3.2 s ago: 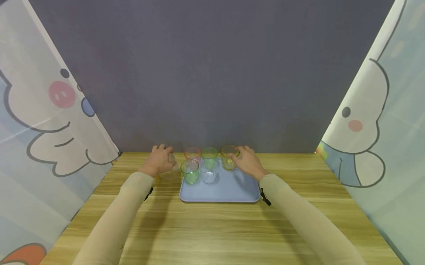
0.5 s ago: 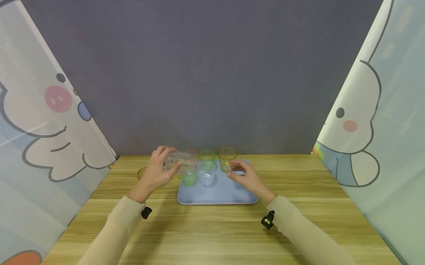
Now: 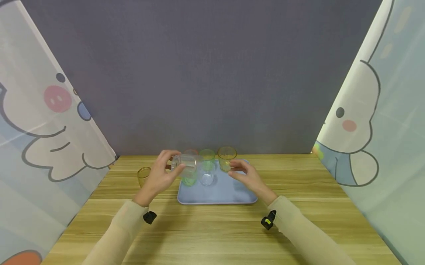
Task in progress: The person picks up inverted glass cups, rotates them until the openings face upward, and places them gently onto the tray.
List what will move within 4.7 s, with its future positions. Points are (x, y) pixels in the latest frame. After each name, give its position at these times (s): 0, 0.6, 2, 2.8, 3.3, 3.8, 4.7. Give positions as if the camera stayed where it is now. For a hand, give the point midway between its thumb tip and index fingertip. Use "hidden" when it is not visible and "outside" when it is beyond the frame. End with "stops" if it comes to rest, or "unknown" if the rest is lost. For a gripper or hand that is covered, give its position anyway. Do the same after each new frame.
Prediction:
large clear glass cup: (187, 165) (195, 168) (210, 174) (216, 176) (217, 177) (219, 176) (224, 172)
left hand: (181, 161) (185, 163) (198, 170) (205, 170) (206, 172) (205, 171) (193, 170)

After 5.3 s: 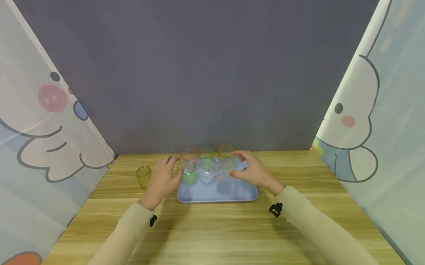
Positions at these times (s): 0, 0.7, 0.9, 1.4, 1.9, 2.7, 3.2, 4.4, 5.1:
left hand: (179, 165) (163, 165) (159, 166) (154, 168) (151, 169) (149, 170) (146, 172) stops
right hand: (230, 165) (229, 164) (228, 165) (226, 166) (224, 167) (223, 167) (222, 167) (219, 169) (218, 169)

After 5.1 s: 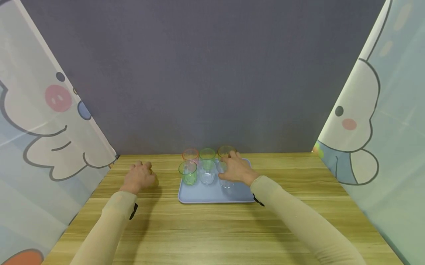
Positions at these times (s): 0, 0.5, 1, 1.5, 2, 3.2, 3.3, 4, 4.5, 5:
amber glass cup: (153, 180) (154, 177) (156, 174) (159, 171) (162, 170) (171, 165) (172, 165) (183, 165) (188, 164) (193, 164)
left hand: (148, 172) (149, 170) (154, 166) (156, 164) (155, 164) (164, 161) (165, 161) (173, 160) (177, 159) (180, 159)

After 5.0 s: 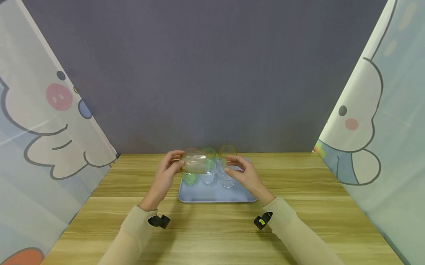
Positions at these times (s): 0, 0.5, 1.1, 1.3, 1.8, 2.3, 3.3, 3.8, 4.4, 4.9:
amber glass cup: (194, 163) (199, 164) (205, 169) (207, 170) (212, 171) (216, 174) (223, 170) (225, 166) (230, 164) (234, 162)
left hand: (181, 158) (186, 159) (193, 164) (196, 165) (202, 167) (205, 169) (206, 186) (201, 196) (196, 204) (192, 208)
right hand: (226, 166) (224, 165) (224, 167) (223, 167) (222, 168) (224, 169) (233, 165) (235, 160) (239, 159) (242, 157)

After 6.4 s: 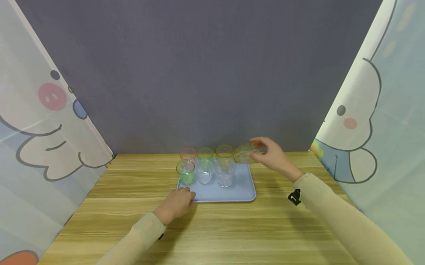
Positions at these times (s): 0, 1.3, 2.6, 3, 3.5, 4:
amber glass cup: (246, 154) (245, 153) (242, 163) (242, 165) stops
right hand: (250, 149) (245, 148) (240, 160) (239, 162) stops

